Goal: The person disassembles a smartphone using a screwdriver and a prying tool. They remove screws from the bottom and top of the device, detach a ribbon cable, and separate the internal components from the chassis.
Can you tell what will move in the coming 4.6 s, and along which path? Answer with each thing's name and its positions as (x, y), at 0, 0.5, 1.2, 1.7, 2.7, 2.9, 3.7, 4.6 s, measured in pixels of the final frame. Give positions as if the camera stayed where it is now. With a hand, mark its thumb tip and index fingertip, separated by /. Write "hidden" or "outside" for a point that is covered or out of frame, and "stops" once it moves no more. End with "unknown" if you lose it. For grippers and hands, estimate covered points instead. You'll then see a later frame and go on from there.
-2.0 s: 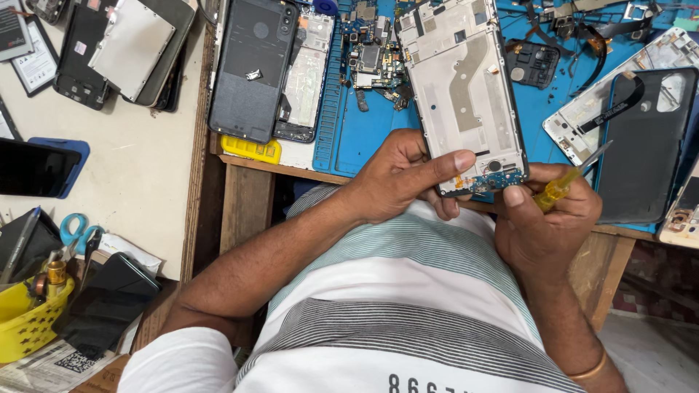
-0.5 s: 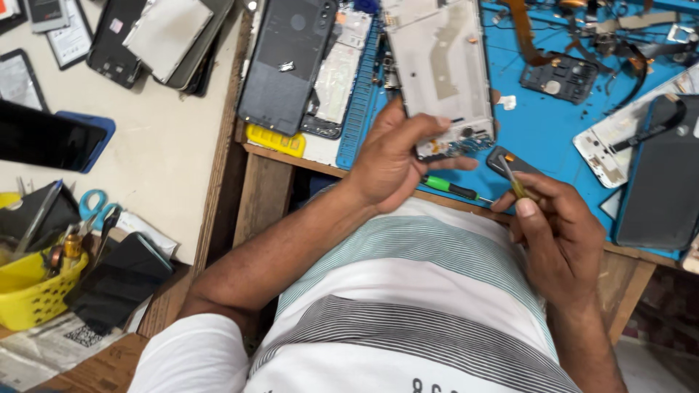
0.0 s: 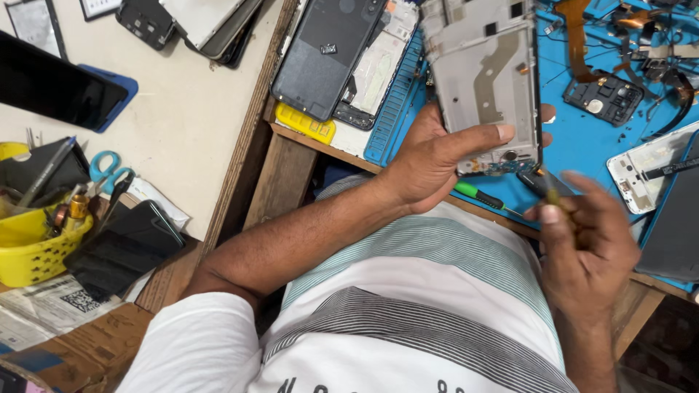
silver smartphone chassis: (484, 79) (487, 87) (493, 112) (521, 115) (506, 115) (507, 117) (531, 130) (522, 111)
yellow-handled screwdriver: (556, 202) (615, 231) (624, 217) (612, 214) (596, 258) (593, 257) (564, 167) (573, 232)
left hand: (507, 134)/(520, 105) (498, 135)/(525, 95) (491, 139)/(538, 103) (516, 155)/(538, 149) (503, 108)/(541, 139) (503, 111)/(536, 141) (520, 127)/(545, 143) (512, 114)/(535, 149)
right hand: (551, 207)/(566, 181) (627, 237)/(583, 200) (596, 208)/(595, 205) (588, 205)/(583, 214) (563, 235)/(577, 226) (556, 227)/(574, 226) (540, 186)/(574, 143) (527, 212)/(566, 205)

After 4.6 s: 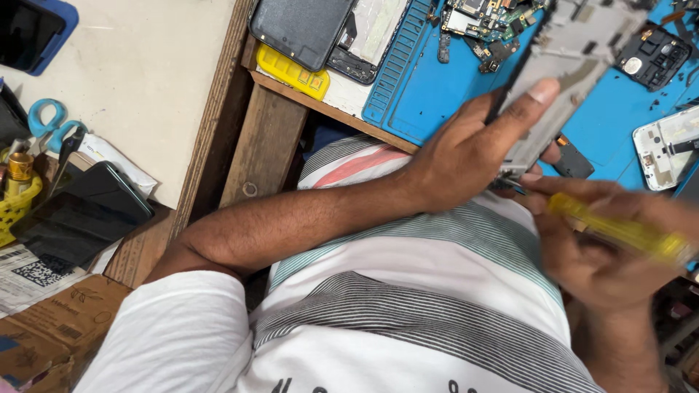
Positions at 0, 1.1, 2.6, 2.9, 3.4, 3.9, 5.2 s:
silver smartphone chassis: (557, 82) (518, 73) (510, 59) (506, 45) (511, 48) (521, 50) (505, 62)
yellow-handled screwdriver: (595, 222) (641, 246) (566, 211) (567, 188) (559, 200) (570, 229) (561, 184)
left hand: (550, 86)/(561, 126) (501, 4)/(563, 44) (504, 18)/(566, 1) (529, 37)/outside (533, 51)/outside (527, 65)/(595, 1) (518, 52)/(576, 29)
right hand: (544, 196)/(593, 193) (617, 237)/(616, 223) (558, 224)/(575, 190) (560, 213)/(582, 193) (557, 209)/(562, 176) (551, 223)/(567, 194) (556, 217)/(575, 192)

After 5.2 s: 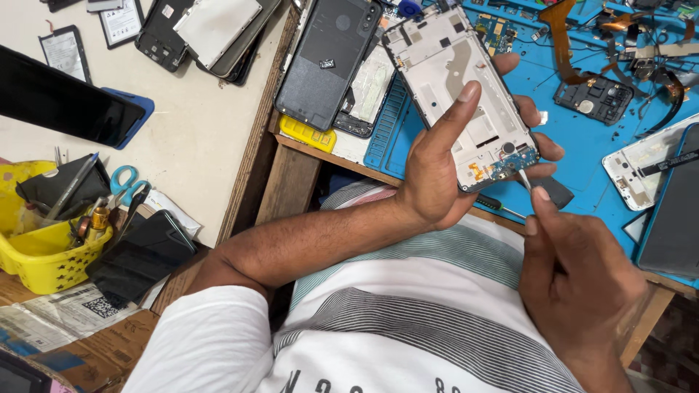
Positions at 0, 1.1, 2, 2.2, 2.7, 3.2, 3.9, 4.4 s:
silver smartphone chassis: (461, 96) (453, 91) (439, 103) (432, 101) (433, 101) (432, 94) (427, 84) (423, 87)
yellow-handled screwdriver: (531, 191) (520, 198) (532, 247) (533, 242) (544, 241) (543, 241) (523, 215) (516, 204)
left hand: (465, 87)/(514, 68) (441, 85)/(508, 78) (445, 189)/(508, 72) (448, 168)/(498, 65) (451, 156)/(500, 78) (431, 121)/(494, 72) (429, 114)/(492, 76) (421, 107)/(484, 72)
right hand: (534, 221)/(543, 197) (529, 227)/(533, 199) (516, 238)/(521, 214) (514, 230)/(520, 204) (521, 231)/(528, 201) (521, 230)/(527, 201) (513, 218)/(518, 192) (517, 217)/(504, 188)

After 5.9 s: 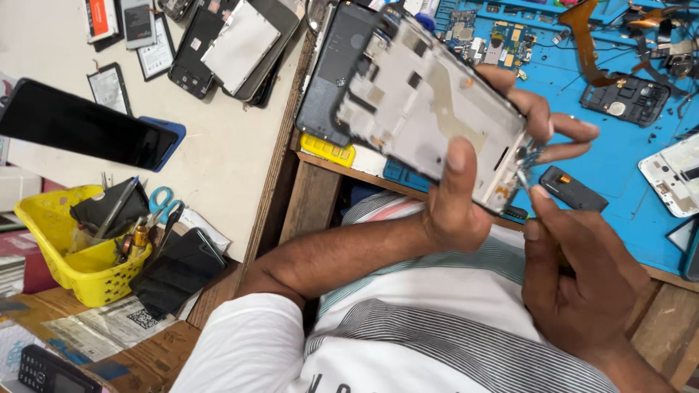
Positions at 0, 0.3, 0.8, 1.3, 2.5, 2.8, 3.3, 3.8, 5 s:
silver smartphone chassis: (439, 111) (423, 89) (482, 97) (533, 116) (557, 171) (555, 175) (559, 173) (562, 169) (557, 161)
yellow-handled screwdriver: (537, 207) (578, 250) (633, 220) (654, 209) outside (689, 139) (676, 137) (661, 144) (650, 164)
left hand: (456, 151)/(510, 106) (413, 105)/(490, 72) (452, 67)/(535, 89) (524, 114)/(576, 128) (558, 89)/(629, 136) (561, 92)/(627, 120) (555, 85)/(616, 91) (558, 86)/(616, 87) (546, 80)/(603, 78)
right hand: (530, 222)/(539, 193) (562, 248)/(579, 226) (595, 215)/(610, 232) (602, 205)/(632, 205) (659, 125)/(688, 114) (650, 141)/(678, 125) (649, 143)/(675, 115) (639, 144)/(661, 120) (630, 156)/(634, 144)

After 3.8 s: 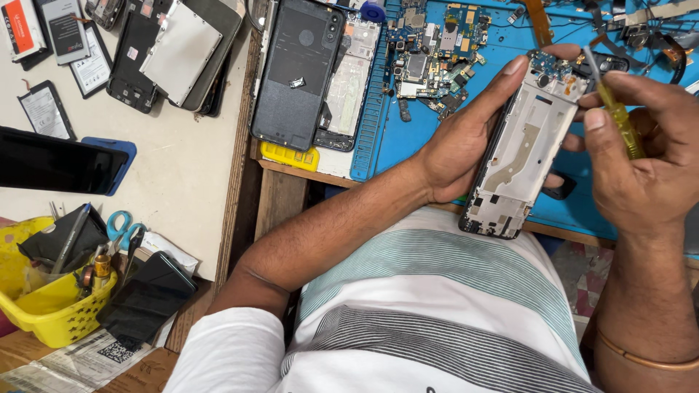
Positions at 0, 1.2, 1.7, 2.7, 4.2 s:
silver smartphone chassis: (523, 148) (517, 141) (519, 142) (519, 158) (521, 164)
yellow-handled screwdriver: (617, 112) (608, 134) (599, 134) (598, 146) (547, 152)
left hand: (507, 64)/(568, 58) (495, 59)/(554, 50) (501, 60)/(564, 53) (506, 78)/(564, 86) (503, 106)/(541, 72)
right hand: (596, 115)/(615, 87) (588, 128)/(591, 115) (576, 133)/(586, 116) (575, 140)/(582, 129) (548, 163)/(553, 135)

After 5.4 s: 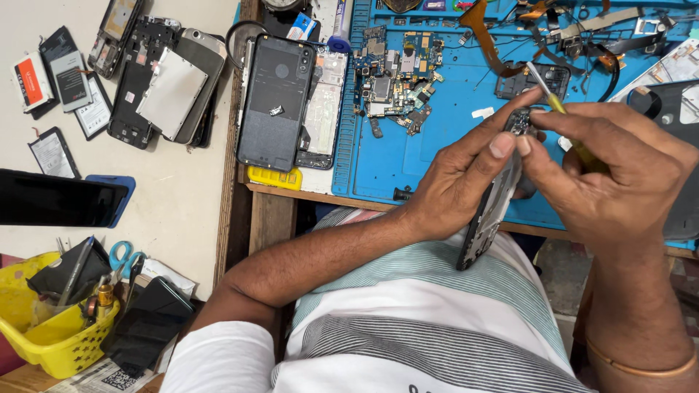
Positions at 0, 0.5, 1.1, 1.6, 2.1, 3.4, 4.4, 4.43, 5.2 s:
silver smartphone chassis: (494, 193) (493, 192) (504, 208) (490, 191) (489, 188) (493, 189) (494, 179) (494, 177) (467, 201)
yellow-handled screwdriver: (568, 122) (563, 118) (590, 123) (567, 124) (567, 115) (557, 181) (508, 155) (508, 153) (603, 161)
left hand: (498, 146)/(524, 100) (491, 138)/(526, 101) (526, 162)/(549, 114) (488, 125)/(525, 97) (480, 114)/(528, 99) (479, 118)/(519, 108) (469, 131)/(498, 104) (470, 131)/(500, 104) (460, 110)/(522, 91)
right hand: (518, 138)/(542, 112) (543, 128)/(546, 114) (540, 157)/(568, 124) (529, 147)/(549, 119) (534, 124)/(542, 112) (541, 182)/(551, 157) (507, 182)/(513, 152) (507, 177)/(512, 149) (566, 156)/(576, 135)

